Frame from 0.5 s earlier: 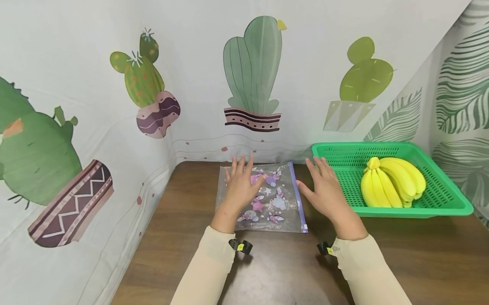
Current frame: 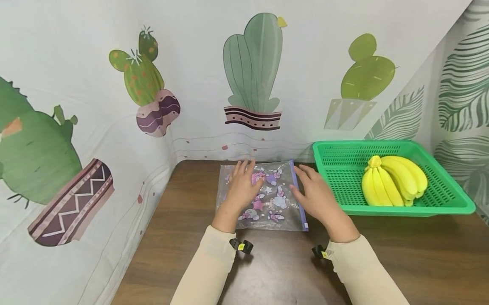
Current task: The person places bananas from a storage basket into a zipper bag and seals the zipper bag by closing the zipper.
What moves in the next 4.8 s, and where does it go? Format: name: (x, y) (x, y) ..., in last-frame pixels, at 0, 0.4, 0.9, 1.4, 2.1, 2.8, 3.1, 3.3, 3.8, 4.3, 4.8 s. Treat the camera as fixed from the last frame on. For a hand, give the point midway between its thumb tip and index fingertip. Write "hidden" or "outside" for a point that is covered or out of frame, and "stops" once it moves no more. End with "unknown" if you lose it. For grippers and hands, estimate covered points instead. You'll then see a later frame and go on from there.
clear zipper bag with purple zip: (264, 197) (264, 197) (264, 197) (264, 197) (264, 197) (259, 197) (258, 195) (256, 195) (253, 194) (251, 194) (249, 195)
left hand: (260, 170) (260, 176) (259, 180) (256, 186) (256, 190) (258, 185) (268, 184) (273, 183) (279, 176) stops
right hand: (295, 176) (293, 183) (292, 188) (292, 192) (297, 192) (296, 188) (293, 186) (293, 185) (288, 184) (283, 187) (281, 190)

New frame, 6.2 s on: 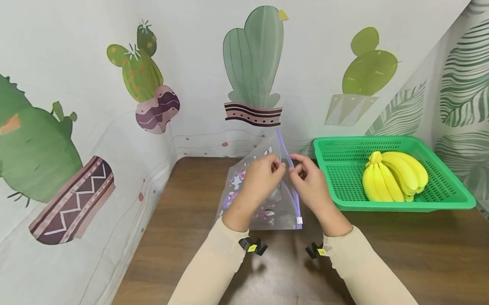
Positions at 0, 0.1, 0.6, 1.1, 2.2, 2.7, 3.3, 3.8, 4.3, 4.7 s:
clear zipper bag with purple zip: (261, 190) (263, 189) (270, 183) (271, 169) (272, 174) (266, 168) (269, 170) (265, 173) (266, 178) (264, 179)
left hand: (283, 168) (284, 169) (274, 169) (263, 162) (282, 158) (254, 147) (244, 146) (258, 148) (264, 157) (262, 158)
right hand: (293, 162) (293, 160) (300, 154) (314, 151) (299, 158) (308, 157) (313, 154) (310, 159) (302, 167) (300, 169)

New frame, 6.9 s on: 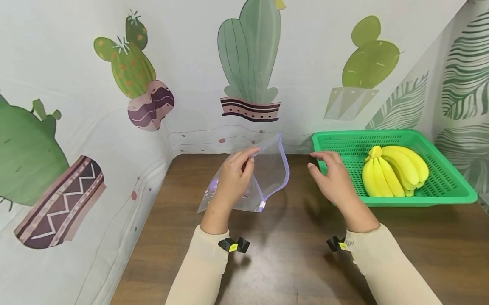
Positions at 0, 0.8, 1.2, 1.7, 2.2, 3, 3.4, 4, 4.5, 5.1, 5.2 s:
right hand: (313, 159) (324, 157) (329, 157) (336, 156) (339, 156) (342, 156) (343, 156) (346, 155) (351, 153) (354, 152) (355, 152)

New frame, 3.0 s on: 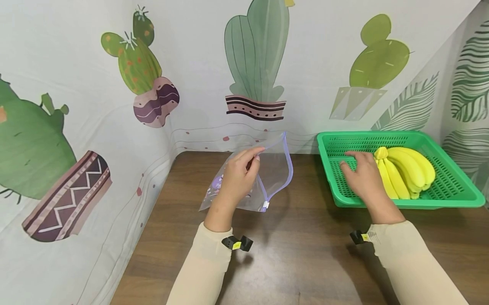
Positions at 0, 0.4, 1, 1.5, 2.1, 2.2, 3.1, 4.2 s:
right hand: (347, 157) (349, 157) (352, 155) (357, 154) (360, 153) (361, 152) (369, 152) (378, 153)

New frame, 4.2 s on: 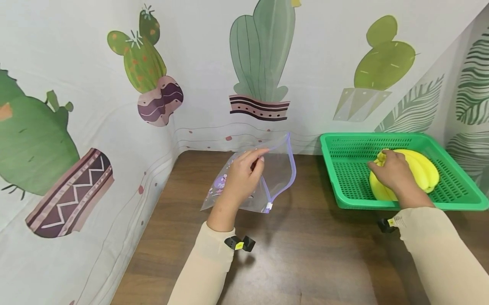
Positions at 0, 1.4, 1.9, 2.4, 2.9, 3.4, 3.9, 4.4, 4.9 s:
yellow banana bunch: (387, 181) (387, 182) (386, 182) (384, 182) (379, 181) (373, 181) (370, 183) (372, 182) (374, 180)
right hand: (382, 154) (385, 150) (386, 155) (387, 153) (375, 150) (362, 153) (354, 162) (351, 175) (357, 178)

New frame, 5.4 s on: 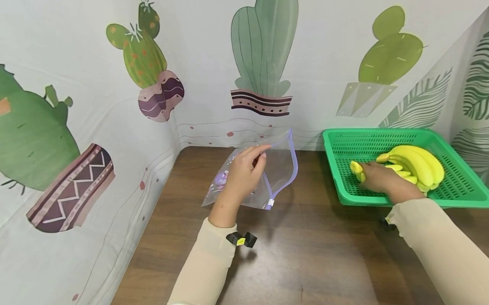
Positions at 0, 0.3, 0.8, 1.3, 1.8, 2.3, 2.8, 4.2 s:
yellow banana bunch: (378, 177) (378, 175) (378, 174) (376, 171) (372, 168) (369, 165) (368, 162) (358, 155)
right hand: (362, 174) (361, 174) (363, 177) (364, 172) (364, 171) (362, 170) (364, 166) (356, 163)

